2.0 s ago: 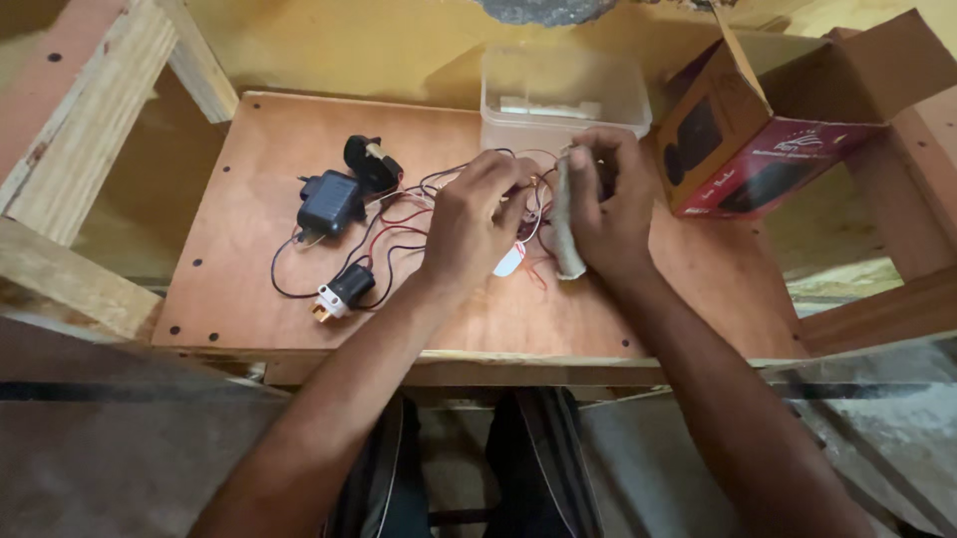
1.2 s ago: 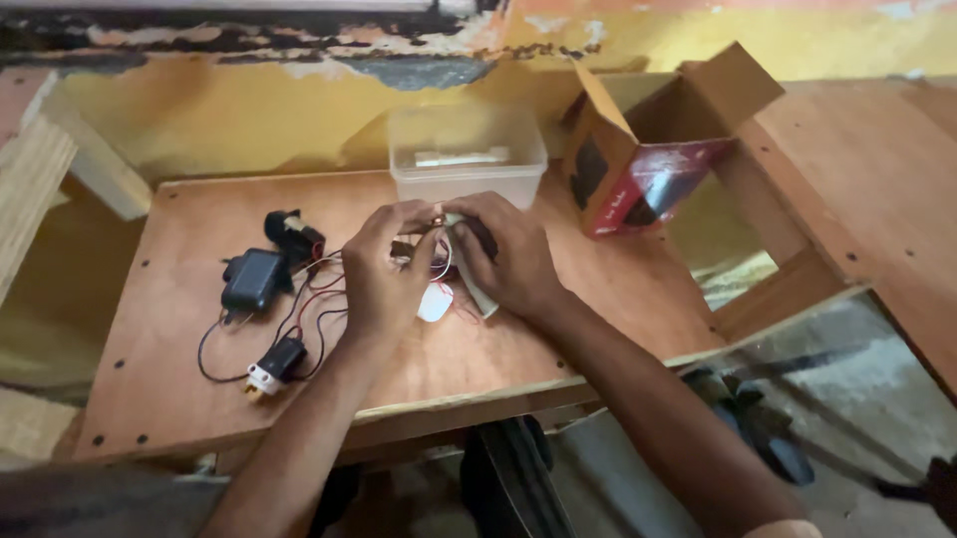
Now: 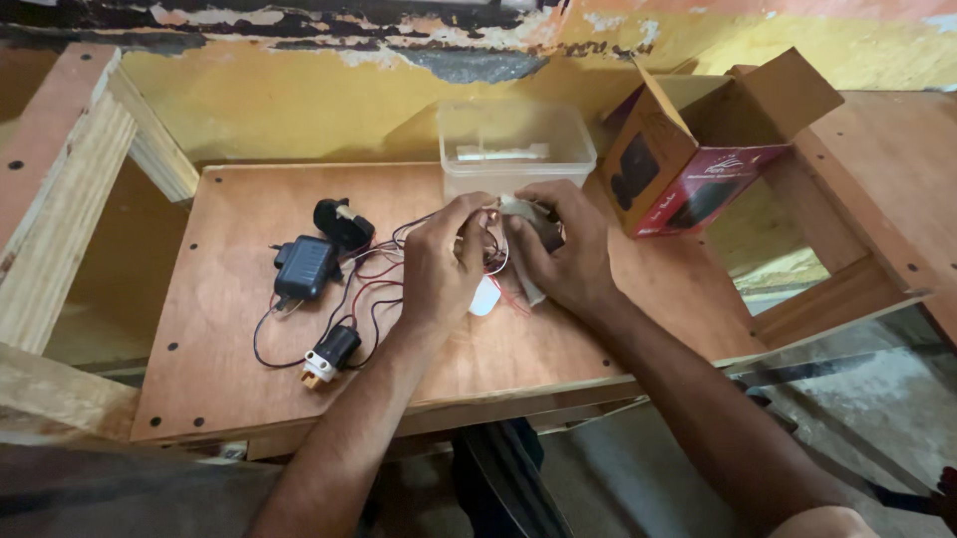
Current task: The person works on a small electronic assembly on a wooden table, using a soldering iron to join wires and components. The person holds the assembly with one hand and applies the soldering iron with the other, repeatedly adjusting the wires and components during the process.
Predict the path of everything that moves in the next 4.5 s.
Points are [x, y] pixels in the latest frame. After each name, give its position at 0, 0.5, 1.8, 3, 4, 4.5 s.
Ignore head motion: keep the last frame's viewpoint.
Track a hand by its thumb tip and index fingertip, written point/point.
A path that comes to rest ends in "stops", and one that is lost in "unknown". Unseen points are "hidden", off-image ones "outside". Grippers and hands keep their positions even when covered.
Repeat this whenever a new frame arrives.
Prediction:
left hand: [483, 215]/[489, 199] [478, 215]/[491, 181] [498, 216]/[498, 206] [503, 219]/[502, 218] [497, 218]/[503, 202] [492, 217]/[493, 206]
right hand: [514, 220]/[525, 194] [508, 228]/[503, 201] [513, 223]/[520, 204] stops

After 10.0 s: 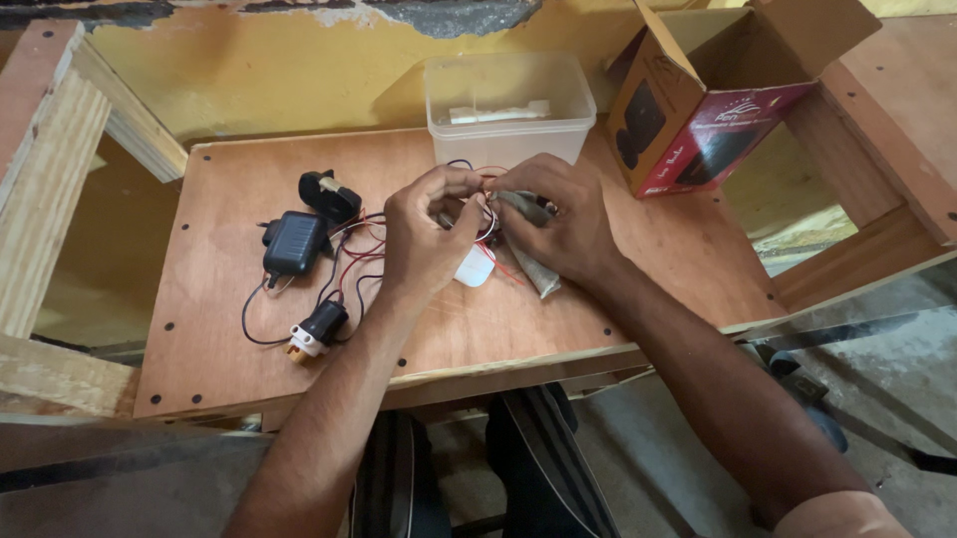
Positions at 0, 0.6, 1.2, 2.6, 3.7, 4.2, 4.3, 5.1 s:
left hand: [478, 198]/[484, 184] [483, 199]/[485, 187] [480, 194]/[485, 183] [477, 198]/[483, 184] [486, 189]/[472, 162] [487, 197]/[472, 159] [490, 200]/[473, 160] [482, 192]/[466, 156]

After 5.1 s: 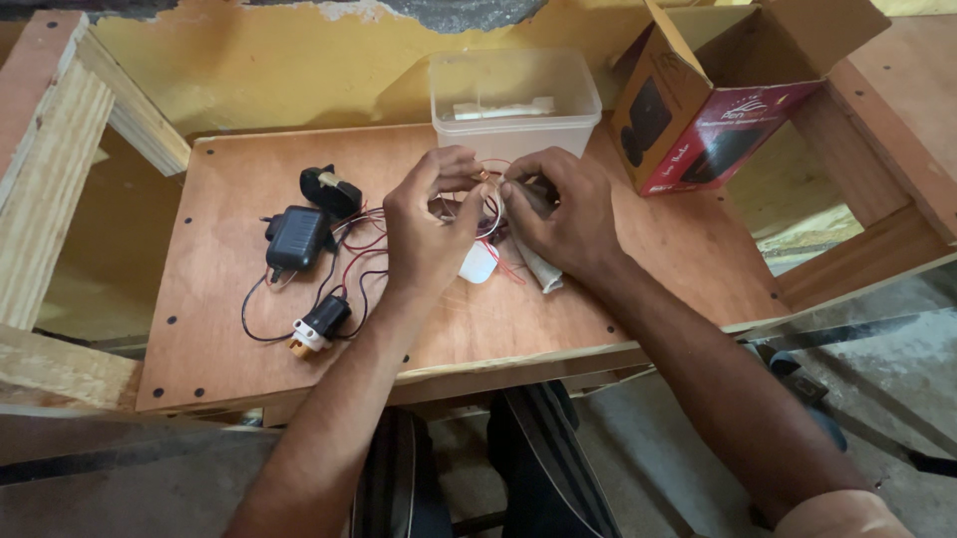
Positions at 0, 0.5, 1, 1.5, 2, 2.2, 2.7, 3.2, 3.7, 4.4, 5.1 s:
left hand: [487, 189]/[471, 152] [480, 195]/[473, 154] [481, 194]/[475, 155] [480, 197]/[479, 154] [490, 197]/[479, 146] [496, 198]/[478, 146] [488, 202]/[467, 125] [491, 198]/[488, 169] [487, 197]/[484, 173] [487, 201]/[494, 183] [484, 197]/[491, 172]
right hand: [508, 189]/[516, 179] [512, 190]/[513, 173] [510, 201]/[505, 182] [502, 198]/[503, 177] [511, 204]/[503, 178] [507, 202]/[505, 179] [506, 201]/[496, 171] [505, 200]/[504, 183] [508, 204]/[502, 169] stops

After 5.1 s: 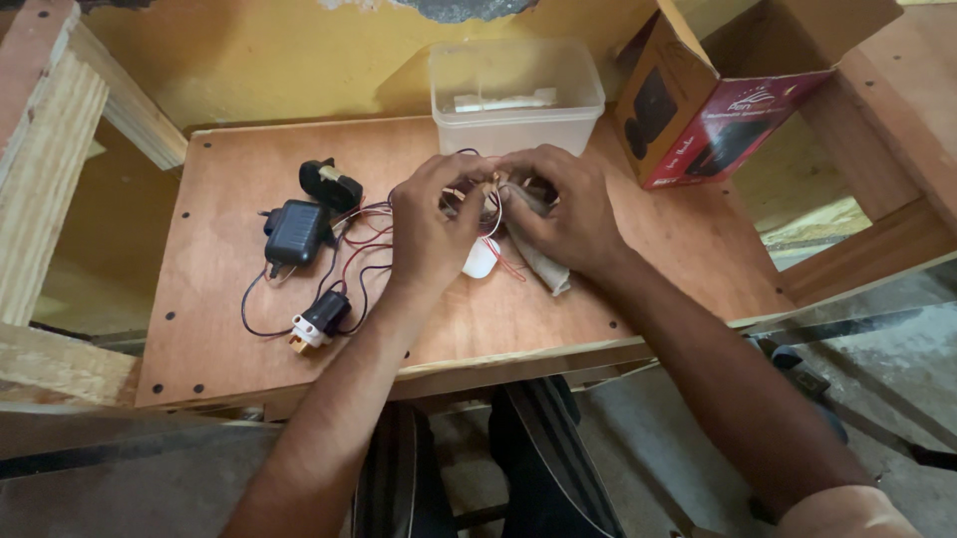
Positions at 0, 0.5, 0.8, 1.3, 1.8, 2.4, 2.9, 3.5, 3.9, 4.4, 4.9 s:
grey cloth rag: [531, 248] [529, 248] [529, 247] [529, 247] [528, 248] [531, 248] [530, 247] [525, 241] [522, 222] [537, 192] [517, 238]
left hand: [483, 189]/[490, 163] [489, 185]/[491, 162] [488, 184]/[490, 160] [488, 186]/[487, 162] [488, 189]/[487, 165] [492, 187]/[496, 169] [491, 190]/[495, 171] [483, 188]/[486, 157] [485, 193]/[482, 149] [476, 189]/[480, 151] [482, 184]/[476, 144]
right hand: [510, 193]/[506, 166] [507, 184]/[519, 173] [508, 185]/[519, 173] [507, 186]/[513, 176] [506, 191]/[508, 178] [507, 194]/[503, 165] [505, 192]/[505, 164] [507, 188]/[513, 169] [515, 186]/[517, 171] [554, 140]/[560, 117] [502, 189]/[499, 171]

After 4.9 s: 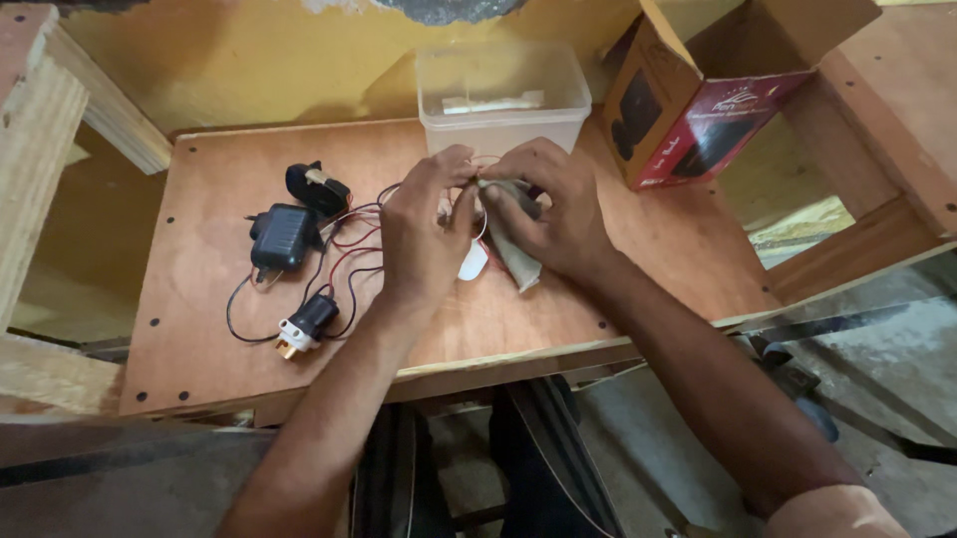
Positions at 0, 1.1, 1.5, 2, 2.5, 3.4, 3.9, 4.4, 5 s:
left hand: [474, 188]/[466, 148] [475, 191]/[461, 142] [470, 183]/[460, 142] [472, 181]/[479, 163] [470, 184]/[467, 159] [470, 186]/[462, 148] [474, 189]/[465, 156] [479, 187]/[480, 165] [478, 189]/[476, 174]
right hand: [493, 192]/[490, 175] [495, 183]/[494, 173] [507, 168]/[509, 157] [513, 176]/[511, 157] [497, 192]/[499, 172] [496, 190]/[494, 170] [498, 184]/[495, 170] [498, 179]/[499, 170] [499, 178]/[502, 168]

